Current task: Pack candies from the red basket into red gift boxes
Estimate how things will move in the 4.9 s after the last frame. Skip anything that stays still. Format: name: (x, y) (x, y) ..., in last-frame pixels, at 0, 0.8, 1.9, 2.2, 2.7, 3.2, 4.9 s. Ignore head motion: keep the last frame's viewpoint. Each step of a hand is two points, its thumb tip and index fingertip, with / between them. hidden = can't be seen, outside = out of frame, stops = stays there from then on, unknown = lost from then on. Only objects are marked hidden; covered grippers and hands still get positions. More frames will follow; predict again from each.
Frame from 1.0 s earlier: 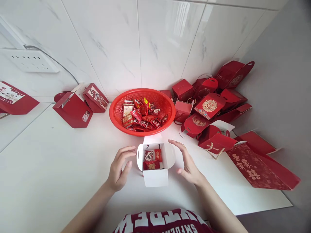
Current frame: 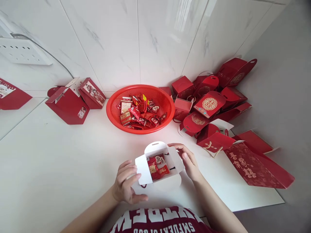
red gift box with dark cord handles: (158, 166) (153, 159) (154, 154) (153, 153) (97, 149) (32, 133) (42, 109)
left hand: (145, 196)/(137, 176) (144, 171)/(148, 161) (158, 170)/(154, 147) (155, 165)/(155, 146) (100, 156)/(92, 142) (41, 128)/(19, 124) (38, 82)/(17, 68)
right hand: (182, 152)/(172, 150) (169, 171)/(161, 160) (159, 165)/(157, 153) (160, 166)/(158, 154) (169, 159)/(166, 149) (166, 156)/(164, 149) (179, 139)/(175, 134)

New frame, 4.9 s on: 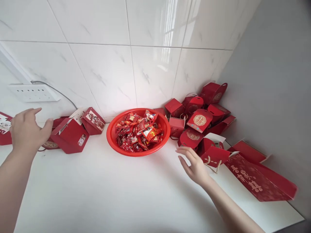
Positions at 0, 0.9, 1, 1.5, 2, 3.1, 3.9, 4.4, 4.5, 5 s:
red gift box with round gold emblem: (200, 120) (196, 122) (189, 134) (150, 184) (151, 186) (148, 186) (153, 177) (152, 179) (153, 179) (160, 189)
left hand: (54, 118)/(39, 109) (149, 178)/(159, 172) (144, 171)/(154, 164) (144, 178)/(146, 181) (139, 172)/(141, 171) (141, 174)/(130, 183) (158, 210)/(152, 199) (155, 213)/(150, 199) (157, 210)/(151, 193) (159, 212)/(162, 164)
right hand: (181, 158)/(176, 152) (204, 116)/(202, 112) (203, 126)/(200, 124) (168, 180)/(167, 188) (173, 194)/(163, 205) (164, 188)/(166, 192) (167, 176)/(168, 179) (169, 186)/(170, 189) (169, 188)/(169, 190) (159, 191)/(166, 190)

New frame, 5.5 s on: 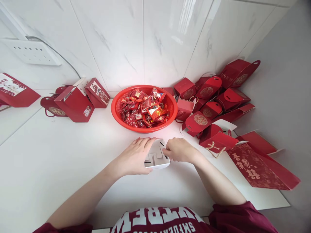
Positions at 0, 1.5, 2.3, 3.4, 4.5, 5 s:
red candy packet with gold character: hidden hidden hidden (161, 110) (156, 145) (151, 161)
left hand: (152, 170)/(160, 140) (153, 168)/(146, 137) (135, 120)/(134, 110) (127, 112)/(129, 114) (158, 163)/(154, 134) (156, 168)/(152, 142)
right hand: (165, 150)/(173, 159) (160, 152)/(154, 137) (175, 103)/(170, 103) (166, 109)/(160, 108) (164, 140)/(154, 142) (157, 154)/(156, 158)

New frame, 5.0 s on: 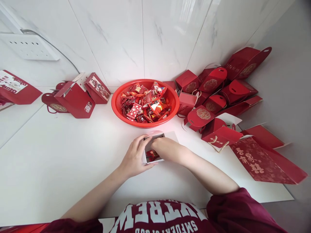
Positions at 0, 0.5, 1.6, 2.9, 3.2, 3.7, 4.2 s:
red candy packet with white dots: (135, 111) (135, 111) (130, 111) (150, 146) (152, 144) stops
left hand: (157, 162)/(152, 137) (155, 166)/(143, 131) (155, 160)/(148, 131) (154, 164)/(147, 131) (125, 137)/(129, 128) (128, 113)/(133, 113) (131, 116)/(129, 112)
right hand: (158, 149)/(157, 152) (155, 153)/(154, 157) (137, 111)/(129, 109) (156, 146)/(157, 150) (177, 123)/(170, 122) (182, 119)/(174, 119) (181, 119)/(175, 120)

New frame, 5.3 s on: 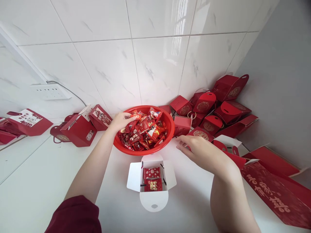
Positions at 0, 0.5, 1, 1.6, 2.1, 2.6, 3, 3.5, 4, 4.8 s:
red gift box with round gold emblem: (153, 179) (153, 179) (153, 179) (153, 179) (155, 179) (156, 178) (153, 185) (148, 180) (121, 181) (57, 152)
orange-red candy packet: (137, 116) (155, 163) (161, 180) (161, 180) hidden hidden hidden hidden hidden hidden
left hand: (138, 118)/(135, 121) (153, 163)/(147, 167) (148, 156)/(151, 151) (132, 194)/(136, 167) (146, 202)/(148, 173) (145, 190)/(148, 176) (142, 193)/(146, 178) (136, 182)/(140, 172) (121, 191)/(122, 170) (58, 149)/(49, 145)
right hand: (180, 145)/(175, 143) (181, 147)/(175, 144) (180, 150)/(175, 147) (186, 165)/(183, 151) (165, 211)/(164, 167) (163, 181)/(168, 156) (161, 192)/(158, 181) (157, 194)/(152, 181) (156, 205)/(146, 192) (161, 192)/(151, 184)

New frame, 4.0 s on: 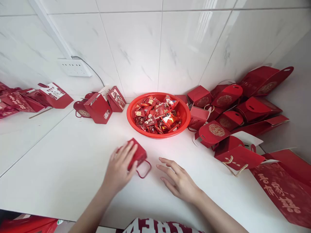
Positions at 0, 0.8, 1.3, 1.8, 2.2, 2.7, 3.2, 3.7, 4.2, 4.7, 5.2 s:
red gift box with round gold emblem: (136, 154) (78, 123) (81, 120) (82, 118) (82, 116) (79, 119) stops
red gift box with gold rope handles: (238, 154) (238, 154) (238, 154) (238, 154) (238, 154) (240, 150) (173, 168) (160, 170) (161, 169) (166, 164) (161, 160)
left hand: (134, 162)/(137, 145) (79, 120)/(71, 115) (84, 117)/(79, 112) (85, 114)/(79, 110) (82, 109)/(78, 105) (147, 158)/(155, 152) (156, 156)/(161, 157) (151, 155)/(138, 164) (153, 165)/(143, 171) (161, 158)/(154, 161) (150, 153)/(153, 157)
right hand: (166, 178)/(158, 166) (170, 169)/(162, 161) (167, 165)/(162, 161) (166, 164)/(161, 159) (174, 163)/(168, 158) (244, 154)/(251, 142) (184, 186)/(185, 194) (188, 169)/(185, 176) (170, 166)/(180, 175) (176, 159)/(185, 172) (171, 165)/(169, 165)

